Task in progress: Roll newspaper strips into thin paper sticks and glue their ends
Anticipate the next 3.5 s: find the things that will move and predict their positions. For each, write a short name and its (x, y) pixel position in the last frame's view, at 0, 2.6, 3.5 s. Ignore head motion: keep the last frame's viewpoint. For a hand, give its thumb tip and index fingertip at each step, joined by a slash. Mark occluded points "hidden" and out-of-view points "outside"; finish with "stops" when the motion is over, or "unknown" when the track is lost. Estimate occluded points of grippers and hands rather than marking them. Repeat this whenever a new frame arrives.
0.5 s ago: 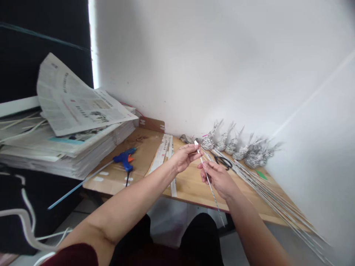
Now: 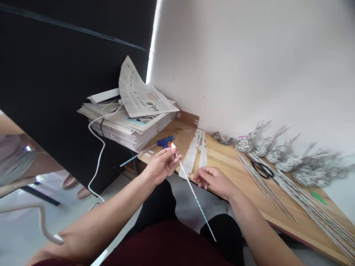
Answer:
thin rolled paper stick: (194, 193) (173, 201) (171, 201)
blue hot glue gun: (166, 142) (192, 167) hidden
left hand: (176, 150)/(176, 150) (166, 162)/(165, 157) (165, 162)/(164, 158)
right hand: (197, 169)/(195, 178) (193, 181)/(187, 172) unknown

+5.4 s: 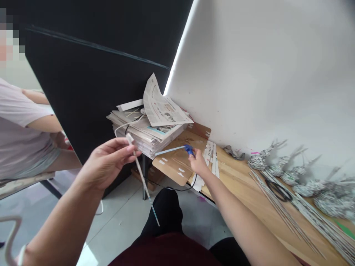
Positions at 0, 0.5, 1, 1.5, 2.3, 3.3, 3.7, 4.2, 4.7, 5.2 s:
thin rolled paper stick: (144, 181) (189, 177) (209, 164) (227, 176) (239, 200) (237, 200) (268, 258) (262, 249) (239, 206) (260, 255)
left hand: (136, 150)/(132, 144) (176, 149)/(173, 145) (207, 153)/(202, 152) (223, 164)/(216, 162) (234, 187)/(227, 185) (236, 189)/(228, 188) (239, 193)/(235, 193) stops

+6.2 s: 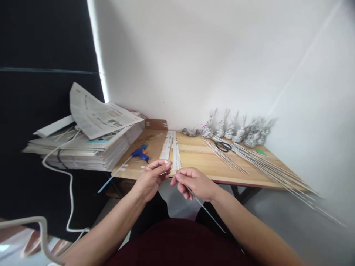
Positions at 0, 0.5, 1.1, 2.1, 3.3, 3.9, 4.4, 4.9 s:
thin rolled paper stick: (199, 202) (182, 172) (181, 174) (203, 169) hidden hidden hidden hidden
long newspaper strip: (177, 153) (177, 153) (177, 153) (177, 153) (177, 153) (178, 152) (186, 167) (202, 176)
left hand: (170, 164)/(169, 165) (173, 163)/(173, 163) (169, 161)/(169, 162) (186, 159)/(185, 158) (172, 158)/(175, 154) (177, 168)/(181, 164) (188, 196)/(198, 198) unknown
right hand: (176, 175)/(173, 185) (181, 176)/(183, 184) (182, 178)/(179, 187) (208, 171)/(205, 179) (219, 169)/(216, 166) (202, 173)/(198, 173) (188, 173)/(184, 171) (205, 159)/(198, 161)

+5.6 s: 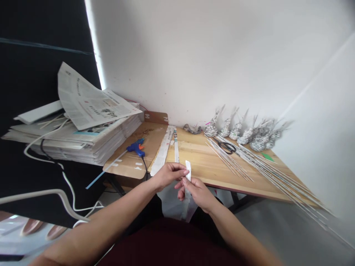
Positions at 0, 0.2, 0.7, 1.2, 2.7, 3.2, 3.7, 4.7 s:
long newspaper strip: (187, 194) (188, 186) (192, 168) (190, 167) (190, 170) (189, 170) (189, 172) (186, 171)
left hand: (188, 172)/(189, 172) (192, 157)/(190, 159) (202, 139)/(202, 141) (194, 134)/(195, 135) (197, 134)/(197, 135) (201, 136)/(201, 135) (201, 137)/(201, 136) (202, 137)/(202, 142)
right hand: (185, 176)/(177, 187) (184, 175)/(178, 179) (203, 151)/(201, 154) unknown

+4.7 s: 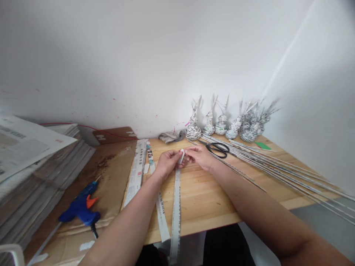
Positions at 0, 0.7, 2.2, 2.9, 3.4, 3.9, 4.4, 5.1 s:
left hand: (185, 152)/(186, 157) (186, 153)/(185, 156) (188, 155)/(185, 157) (188, 155)/(187, 157) (189, 157)/(189, 158) (188, 154)/(187, 159) (190, 157)/(189, 160) (191, 157)/(193, 161)

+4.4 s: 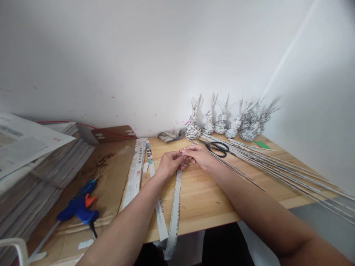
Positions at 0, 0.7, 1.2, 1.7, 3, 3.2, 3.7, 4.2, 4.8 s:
long newspaper strip: (176, 205) (175, 207) (175, 208) (174, 209) (171, 209) (171, 209) (171, 205) (170, 202) (171, 195)
left hand: (189, 156)/(188, 159) (191, 156)/(192, 160) (193, 157)/(194, 162) stops
right hand: (181, 151)/(180, 152) (182, 150)/(182, 152) (182, 150)/(187, 154) (182, 151)/(186, 155) (184, 149)/(185, 154) (184, 150)/(186, 154) (184, 149)/(187, 154) (184, 150)/(184, 154) (185, 148)/(188, 152)

